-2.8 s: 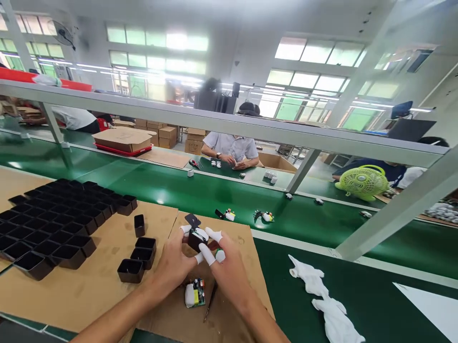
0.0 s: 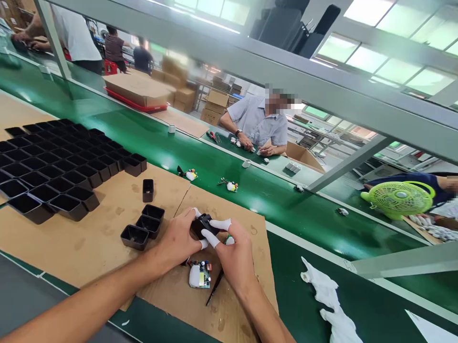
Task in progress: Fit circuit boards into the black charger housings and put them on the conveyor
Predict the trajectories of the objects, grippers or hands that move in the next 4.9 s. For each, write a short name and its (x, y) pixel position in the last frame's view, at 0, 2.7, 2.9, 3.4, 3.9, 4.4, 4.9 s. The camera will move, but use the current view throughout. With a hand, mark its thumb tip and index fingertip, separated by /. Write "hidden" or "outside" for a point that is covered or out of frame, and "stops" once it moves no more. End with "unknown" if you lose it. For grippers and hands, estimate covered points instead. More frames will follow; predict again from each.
black charger housing: (201, 227) (202, 218) (199, 221) (200, 224) (207, 219) (224, 212) (192, 210)
left hand: (198, 239)/(198, 228) (208, 231)/(201, 219) (200, 235)/(195, 224) (195, 235)/(194, 227) (190, 210)/(192, 207) (138, 200)/(142, 196) (117, 116)/(123, 127)
right hand: (204, 229)/(207, 225) (222, 233)/(206, 227) (220, 238)/(201, 227) (212, 235)/(198, 228) (207, 227)/(204, 225) (236, 210)/(223, 207) (199, 225)/(197, 223)

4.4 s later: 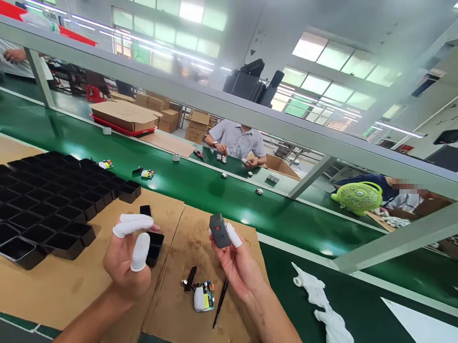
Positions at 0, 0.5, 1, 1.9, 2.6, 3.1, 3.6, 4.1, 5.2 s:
black charger housing: (219, 231) (189, 231) (202, 187) (185, 187) stops
circuit board with white pads and plug cover: (147, 174) (147, 174) (135, 162) (200, 223) (200, 288) (215, 287) (210, 330) (195, 339) (190, 332)
black charger housing: (139, 263) (139, 263) (139, 263) (139, 263) (139, 263) (131, 274) (174, 329) (178, 336) (176, 329)
left hand: (145, 231)/(148, 226) (113, 151)/(118, 158) (140, 160)/(136, 156) (185, 221)/(197, 215) (191, 305)/(191, 291) (135, 285)/(123, 271) outside/(169, 299) outside/(185, 300) outside/(187, 295)
right hand: (228, 226)/(216, 225) (196, 244)/(194, 243) (201, 189)/(203, 185) (204, 227)/(202, 221) (187, 304)/(193, 268) (210, 300)/(219, 266) outside/(211, 297) outside/(197, 308) outside/(191, 304)

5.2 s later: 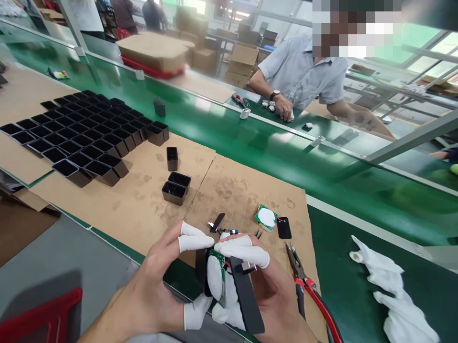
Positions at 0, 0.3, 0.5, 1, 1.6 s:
right hand: (210, 310)/(221, 254) (206, 308)/(220, 254) (220, 311)/(229, 253) (215, 316)/(229, 255) (207, 314)/(219, 253)

